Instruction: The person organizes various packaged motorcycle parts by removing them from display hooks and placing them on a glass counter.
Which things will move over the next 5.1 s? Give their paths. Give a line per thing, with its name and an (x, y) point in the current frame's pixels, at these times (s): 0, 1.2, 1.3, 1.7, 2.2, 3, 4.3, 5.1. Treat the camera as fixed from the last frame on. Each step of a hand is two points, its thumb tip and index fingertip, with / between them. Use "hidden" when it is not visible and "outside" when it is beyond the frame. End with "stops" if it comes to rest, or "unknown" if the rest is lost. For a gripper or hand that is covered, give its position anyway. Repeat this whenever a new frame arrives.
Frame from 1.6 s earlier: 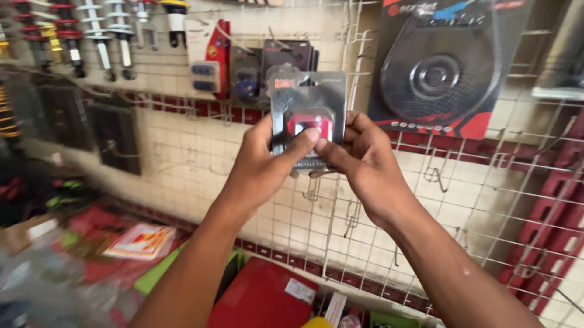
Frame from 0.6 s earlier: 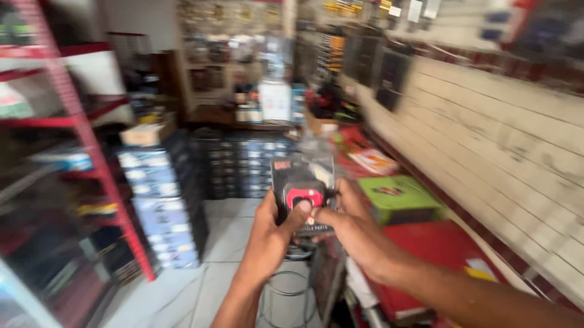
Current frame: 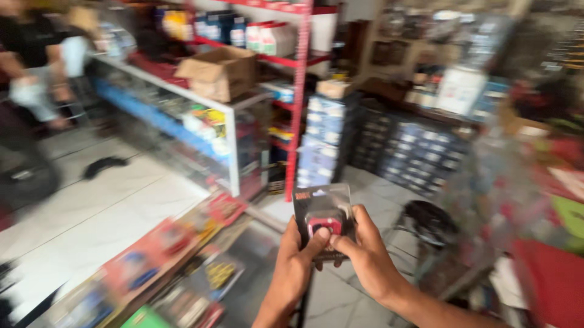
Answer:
grey blister pack with red part: (324, 221) outside outside hidden hidden hidden hidden hidden
left hand: (325, 228)/(326, 217) outside outside unknown
right hand: (334, 236)/(335, 224) outside outside unknown

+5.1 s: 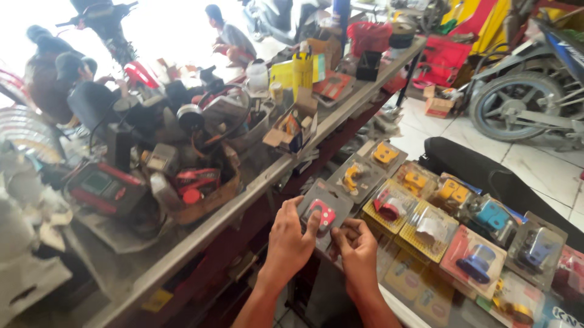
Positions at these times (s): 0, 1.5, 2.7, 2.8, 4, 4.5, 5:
grey blister pack with red part: (322, 213) (282, 180) hidden hidden hidden hidden hidden
left hand: (318, 212)/(301, 197) (274, 179)/(265, 166) outside/(366, 327) outside outside unknown
right hand: (334, 228)/(339, 222) (316, 203)/(321, 199) outside outside outside unknown

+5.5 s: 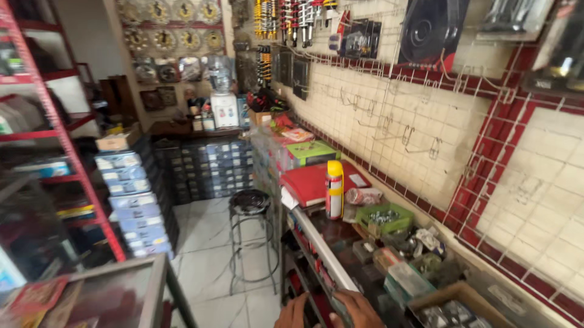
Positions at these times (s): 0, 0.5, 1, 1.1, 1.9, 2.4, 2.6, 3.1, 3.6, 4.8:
black blister pack with silver part: (361, 40) (361, 40) (361, 40) (361, 40) (361, 40) (361, 40) (361, 40) (361, 38) (356, 34) (305, 82)
left hand: (316, 315)/(305, 294) (283, 253)/(275, 234) (279, 177)/(276, 161) (283, 162)/(280, 147) (295, 99)/(297, 92) (316, 57)/(310, 43) (328, 61)/(321, 41) (330, 48)/(331, 31) (323, 16)/(331, 22) (292, 63)/(292, 62)
right hand: (334, 312)/(336, 292) (295, 218)/(298, 201) (292, 143)/(296, 132) (294, 131)/(299, 121) (303, 86)/(306, 76) (323, 50)/(333, 38) (329, 49)/(339, 41) (333, 40)/(337, 39) (327, 37)/(329, 34) (288, 85)/(293, 63)

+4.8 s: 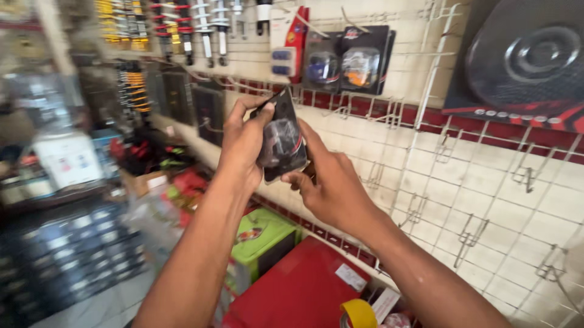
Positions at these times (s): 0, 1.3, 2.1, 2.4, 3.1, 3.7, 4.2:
black blister pack with silver part: (281, 137) outside hidden hidden hidden hidden hidden

